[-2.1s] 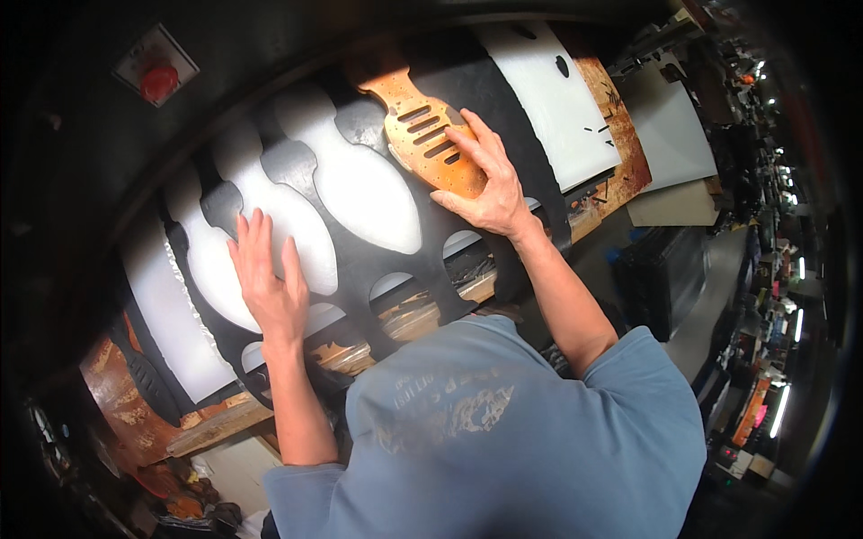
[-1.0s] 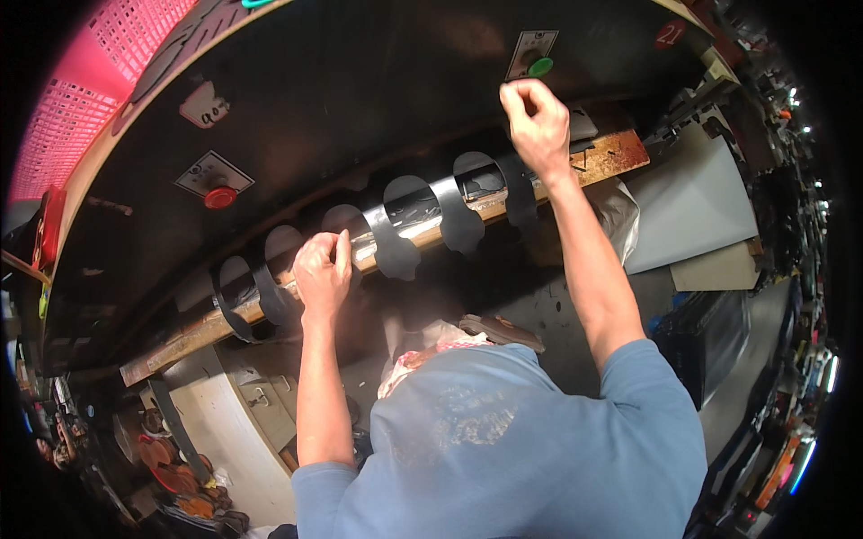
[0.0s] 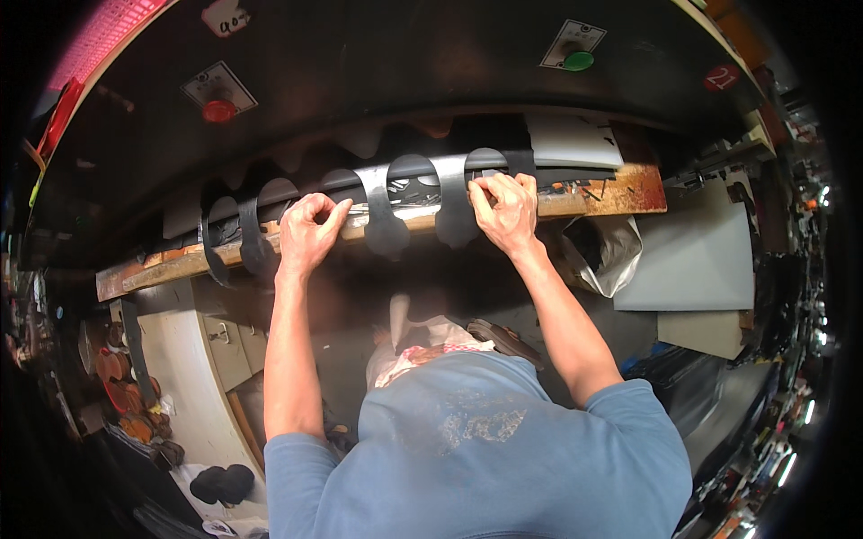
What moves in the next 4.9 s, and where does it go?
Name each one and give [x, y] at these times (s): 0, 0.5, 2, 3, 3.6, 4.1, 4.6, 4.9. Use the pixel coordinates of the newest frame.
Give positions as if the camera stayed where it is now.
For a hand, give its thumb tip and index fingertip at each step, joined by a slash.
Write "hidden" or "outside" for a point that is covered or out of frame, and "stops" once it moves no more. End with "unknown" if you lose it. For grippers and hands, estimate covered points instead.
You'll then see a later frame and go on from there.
orange sole-shaped cutting die: hidden [427, 93] [496, 86] [592, 101] [568, 121] [577, 93] stops
sliding wooden table with white cutting board: [391, 209] [366, 164] [407, 95] stops
black slotted rubber sole: hidden hidden [469, 57] [350, 74] [353, 73] [330, 69] [148, 188] [148, 186]
left hand: [346, 204]/[330, 215] [354, 212]/[342, 221] [438, 128]/[445, 123] [299, 119]/[306, 118] [295, 121]/[303, 121] [290, 117]/[294, 109] [134, 236]/[133, 238] [141, 225]/[133, 233]
right hand: [475, 187]/[478, 191] [493, 153]/[494, 153] [507, 94]/[492, 81] [599, 86]/[592, 92] [605, 113]/[617, 108] [547, 117]/[584, 97] [554, 114]/[583, 98] [550, 119]/[574, 101]

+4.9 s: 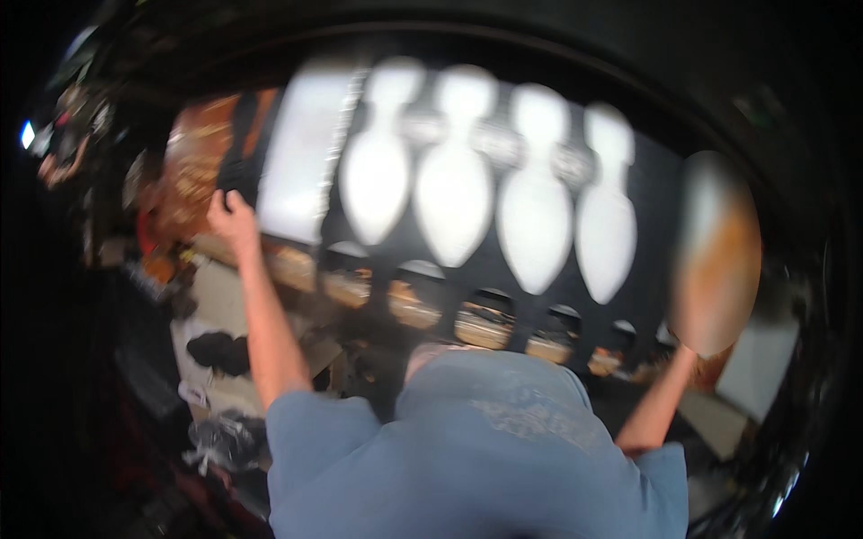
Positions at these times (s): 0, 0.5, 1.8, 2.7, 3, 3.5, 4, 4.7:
orange sole-shaped cutting die: [721, 256] [709, 260] [663, 229] hidden hidden hidden [654, 245] [669, 211]
large black rubber sheet: [495, 209] [523, 213] [502, 236] [502, 236] [502, 236] [502, 236] [502, 236] [522, 219]
sliding wooden table with white cutting board: [465, 209] [465, 209] [465, 209] [525, 271] [525, 275] [527, 271] [522, 252] [537, 235]
black slotted rubber sole: [243, 151] [229, 164] stops
left hand: [229, 190]/[217, 192] [470, 176]/[473, 138] [463, 261]/[474, 255] [499, 290]/[487, 299] [500, 288]/[485, 297] [506, 292]/[487, 298] [506, 308]/[493, 315] [633, 215]/[636, 181]
right hand: [685, 270]/[713, 260] [677, 290]/[709, 265] [632, 276]/[675, 247] [680, 320]/[681, 318] [647, 320]/[644, 323] [648, 321]/[647, 322] [671, 319]/[674, 316] [630, 259]/[670, 215]

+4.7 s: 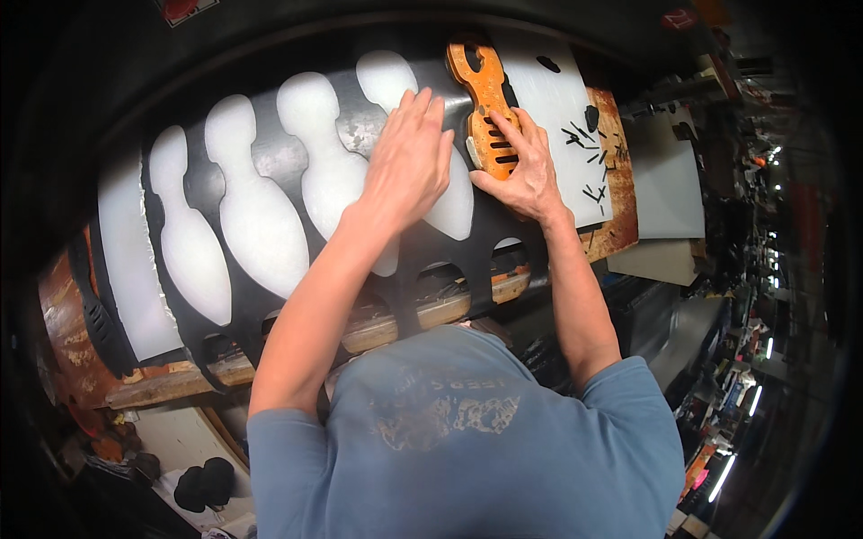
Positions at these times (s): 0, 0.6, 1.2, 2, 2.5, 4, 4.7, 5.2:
orange sole-shaped cutting die: [489, 110] [561, 128] [532, 163] [521, 139] [527, 137] [540, 122] [542, 120] [516, 136]
large black rubber sheet: [353, 202] [357, 189] [384, 196] [384, 196] [384, 196] [330, 201] [326, 213] [331, 206]
black slotted rubber sole: hidden [548, 139] [519, 158] [326, 160] [97, 297] [97, 315] stops
left hand: [447, 135]/[435, 102] [477, 148]/[435, 103] [490, 237]/[498, 210] [270, 216]/[258, 196] [103, 350]/[95, 351] [408, 282]/[413, 239] [254, 198]/[209, 168] [250, 209]/[211, 174]
right hand: [474, 177]/[493, 114] [577, 145]/[556, 121] [553, 187]/[526, 154] [502, 208]/[527, 154] [517, 198]/[533, 149] [531, 176]/[541, 129] [538, 169]/[544, 124] [524, 187]/[526, 129]

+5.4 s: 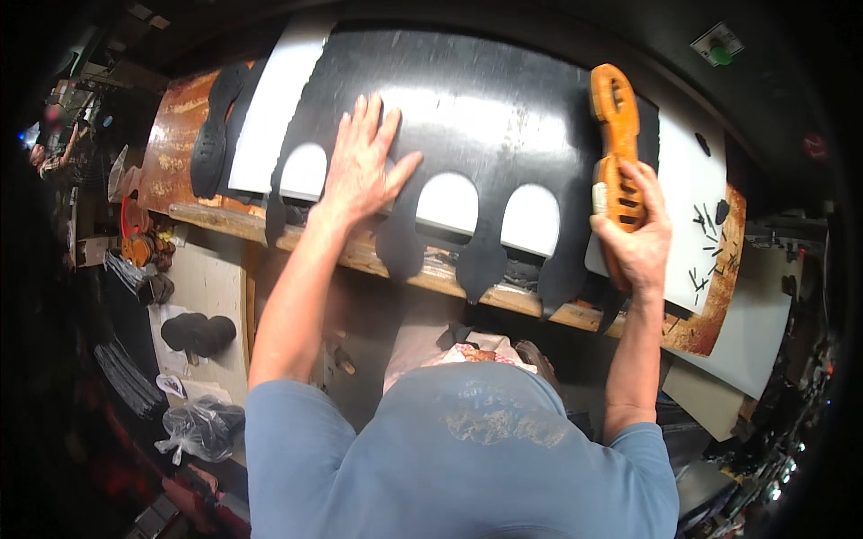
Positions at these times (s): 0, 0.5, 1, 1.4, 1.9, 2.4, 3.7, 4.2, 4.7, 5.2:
orange sole-shaped cutting die: [619, 159] [593, 148] [411, 76] [398, 82] [415, 90] [414, 101] hidden hidden [438, 129] [416, 97]
large black rubber sheet: [465, 148] [467, 148] [475, 159] [492, 164] [483, 183] [481, 181] [488, 179] stops
sliding wooden table with white cutting board: [445, 175] [445, 175] [445, 175] [445, 175] [445, 175] [445, 175] [464, 221] [449, 227] [414, 204] [375, 127]
left hand: [412, 157]/[395, 107] [351, 112]/[337, 78] [358, 118]/[334, 83] [371, 123]/[348, 89] [378, 120]/[356, 87] [369, 115]/[347, 84] [405, 214]/[398, 210] [410, 215]/[399, 218] [418, 231]/[405, 236] [371, 137]/[367, 110]
right hand: [600, 220]/[621, 166] [578, 222]/[595, 170] [428, 156]/[415, 98] [421, 153]/[399, 100] [432, 165]/[445, 86] [450, 177]/[443, 110] [602, 256]/[598, 261] [570, 254]/[573, 263] [571, 236]/[576, 239] [431, 169]/[428, 95]

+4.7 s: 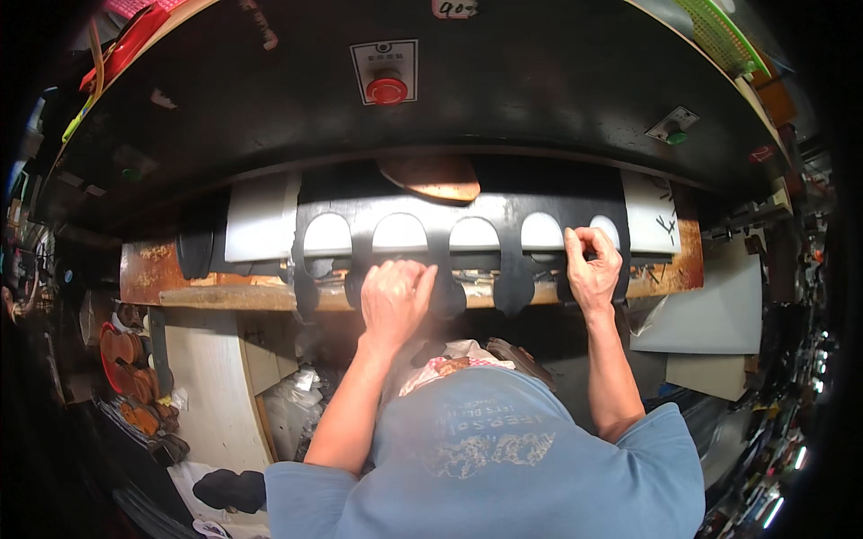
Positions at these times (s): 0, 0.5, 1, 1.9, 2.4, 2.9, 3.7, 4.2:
orange sole-shaped cutting die: [429, 172] [404, 150] [450, 115] [499, 163] [501, 170] [506, 170] [504, 169] [490, 161]
large black rubber sheet: [452, 216] [452, 216] [480, 214] [459, 213] [459, 213] [459, 213] [468, 210] [470, 218]
sliding wooden table with white cutting board: [425, 243] [395, 166] stops
black slotted rubber sole: hidden hidden hidden [409, 184] [369, 170] [260, 185] [218, 198] [218, 198]
left hand: [430, 270]/[420, 277] [372, 189]/[363, 165] [381, 187]/[359, 156] [347, 228]/[351, 215] [319, 216]/[318, 205] [226, 234]/[221, 226] [386, 196]/[359, 160] [372, 199]/[354, 162]
right hand: [562, 234]/[566, 235] [431, 209]/[415, 144] [514, 182]/[479, 125] [531, 204]/[514, 168] [506, 238]/[507, 185] [509, 237]/[508, 184] [515, 235]/[515, 176] [535, 212]/[508, 162]

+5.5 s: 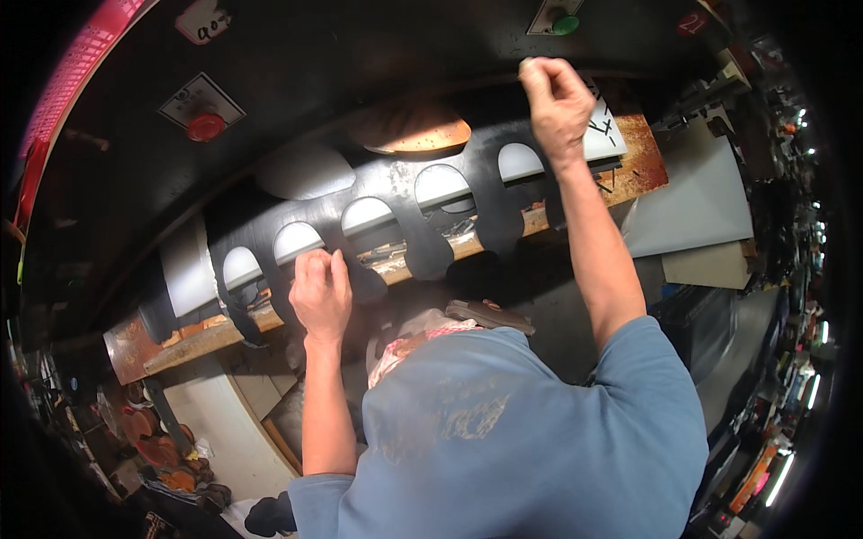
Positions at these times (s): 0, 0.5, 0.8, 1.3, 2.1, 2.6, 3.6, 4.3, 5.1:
orange sole-shaped cutting die: [411, 131] [411, 131] [411, 131] [411, 131] [369, 127] [434, 67] [405, 136] [438, 123] [435, 122]
large black rubber sheet: [391, 189] [391, 189] [391, 189] [391, 189] [391, 189] [395, 199] [387, 209] [387, 209] [394, 210]
sliding wooden table with white cutting board: [391, 222] [394, 228] [398, 229] [384, 224] [352, 200] stops
black slotted rubber sole: hidden hidden hidden hidden hidden hidden [324, 176] [193, 210] [149, 250]
left hand: [336, 254]/[328, 262] [328, 240]/[320, 254] [329, 240]/[321, 254] [339, 246]/[329, 260] [292, 138]/[283, 120] [298, 139]/[290, 121] [291, 237]/[298, 227] [180, 272]/[175, 264] [265, 179]/[245, 156]
right hand: [520, 66]/[520, 64] [502, 180]/[507, 181] [496, 181]/[501, 182] [503, 183]/[505, 182] [415, 163]/[377, 115] [464, 110]/[440, 60] [430, 162]/[413, 119] [452, 186]/[439, 129] [468, 174]/[449, 109]

